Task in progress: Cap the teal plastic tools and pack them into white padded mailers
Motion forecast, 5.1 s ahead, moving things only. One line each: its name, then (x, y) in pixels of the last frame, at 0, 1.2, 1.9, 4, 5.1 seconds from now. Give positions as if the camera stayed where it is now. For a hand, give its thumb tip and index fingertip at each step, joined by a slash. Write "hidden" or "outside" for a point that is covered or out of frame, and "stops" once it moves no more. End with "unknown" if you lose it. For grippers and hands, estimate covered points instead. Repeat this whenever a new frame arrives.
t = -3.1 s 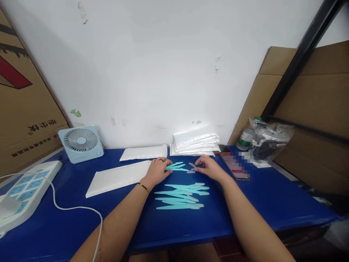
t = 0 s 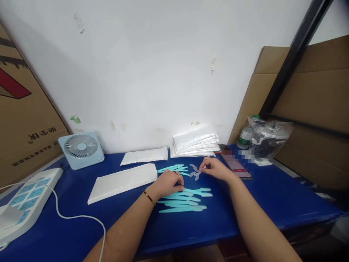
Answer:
left hand: (184, 188)/(182, 187) (179, 181)/(177, 184) (171, 171)/(169, 174) unknown
right hand: (200, 170)/(200, 171) (205, 191)/(204, 187) (194, 171)/(195, 173) (195, 185)/(194, 184) (196, 171)/(195, 172)

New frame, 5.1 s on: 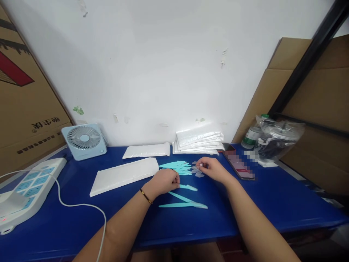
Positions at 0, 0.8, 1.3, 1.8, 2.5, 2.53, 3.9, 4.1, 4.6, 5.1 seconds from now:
teal plastic tool: (181, 205) (181, 205) (181, 205) (182, 187) hidden hidden hidden hidden hidden hidden
teal plastic tool: (187, 200) (190, 198) (173, 174) hidden hidden hidden hidden hidden hidden hidden
left hand: (178, 187)/(178, 187) (182, 195)/(181, 192) (174, 173)/(173, 172) (182, 188)/(180, 189) (176, 163)/(176, 170) (177, 164)/(177, 169) (174, 179)/(172, 178) (175, 179)/(172, 181) (173, 170)/(173, 173) (175, 168)/(175, 172)
right hand: (199, 168)/(197, 169) (198, 166)/(195, 166) (197, 168)/(197, 169) (196, 171)/(194, 171) (199, 161)/(196, 159) (198, 161)/(196, 160) (202, 178)/(201, 176) (203, 180)/(202, 179) (202, 174)/(202, 173) (198, 167)/(199, 166)

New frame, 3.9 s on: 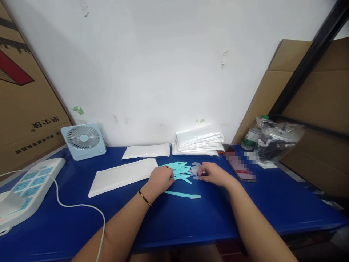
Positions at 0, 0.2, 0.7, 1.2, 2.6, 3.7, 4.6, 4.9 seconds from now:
teal plastic tool: hidden hidden hidden (176, 169) (180, 190) stops
teal plastic tool: hidden hidden hidden hidden hidden (179, 170) (180, 183) (180, 183)
left hand: (174, 180)/(172, 179) (175, 180)/(171, 182) (173, 171)/(173, 174) (175, 169)/(175, 172) (173, 169)/(174, 171) (175, 171)/(175, 174) stops
right hand: (202, 179)/(201, 177) (202, 181)/(201, 180) (202, 175)/(201, 174) (198, 168)/(199, 167) (197, 165)/(197, 162) (195, 167)/(196, 166) (200, 172)/(198, 172) (198, 172)/(197, 173)

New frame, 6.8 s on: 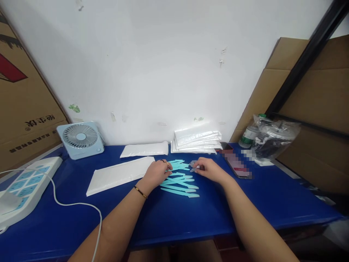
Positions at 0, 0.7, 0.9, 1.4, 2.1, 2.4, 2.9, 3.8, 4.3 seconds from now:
left hand: (172, 173)/(172, 173) (172, 171)/(171, 173) (172, 170)/(171, 173) (175, 174)/(173, 173) (168, 166)/(167, 169) (168, 165)/(168, 168) (174, 172)/(172, 176) (170, 170)/(169, 172) (172, 168)/(171, 166)
right hand: (195, 171)/(194, 170) (192, 172)/(191, 173) (193, 170)/(192, 171) (198, 166)/(196, 167) (198, 164)/(197, 165) (196, 163)/(195, 165) (193, 170)/(192, 172) (194, 170)/(194, 173) (195, 166)/(193, 166)

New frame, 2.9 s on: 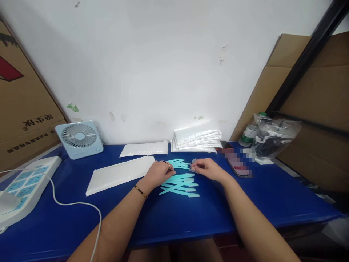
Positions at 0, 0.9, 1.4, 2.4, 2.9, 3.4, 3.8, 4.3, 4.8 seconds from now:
left hand: (173, 171)/(172, 175) (170, 169)/(169, 171) (172, 167)/(171, 165) (170, 168)/(169, 172) (173, 170)/(172, 171) (169, 168)/(168, 170) (169, 168)/(168, 170) (169, 168)/(167, 170) (171, 170)/(170, 172)

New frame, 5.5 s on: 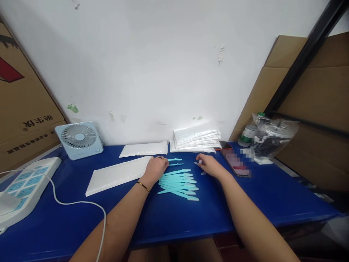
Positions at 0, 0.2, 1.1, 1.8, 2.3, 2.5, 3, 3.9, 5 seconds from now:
white padded mailer: (119, 175) (119, 175) (119, 175) (119, 175) (119, 175) (119, 175) (119, 175) (119, 175) (158, 188)
bunch of teal plastic tools: hidden hidden (178, 183) (178, 183) (178, 183) (180, 182) (184, 185) (186, 180) (199, 181)
teal plastic tool: (172, 164) (171, 163) (178, 167) hidden hidden hidden hidden hidden hidden
teal plastic tool: (173, 159) (173, 159) (173, 159) (174, 162) (178, 165) hidden hidden hidden hidden
left hand: (168, 163)/(167, 167) (167, 161)/(167, 165) (173, 165)/(173, 168) (168, 162)/(168, 164) (174, 166)/(173, 165) (178, 190)/(177, 165) (179, 190)/(179, 185) (183, 188)/(183, 183) (164, 190)/(165, 165)
right hand: (200, 164)/(196, 161) (195, 160)/(193, 158) (191, 159)/(191, 162) (195, 164)/(194, 164) (189, 165)/(187, 165) (188, 180)/(184, 165) (191, 188)/(187, 182) (188, 190)/(181, 169) (206, 188)/(205, 188)

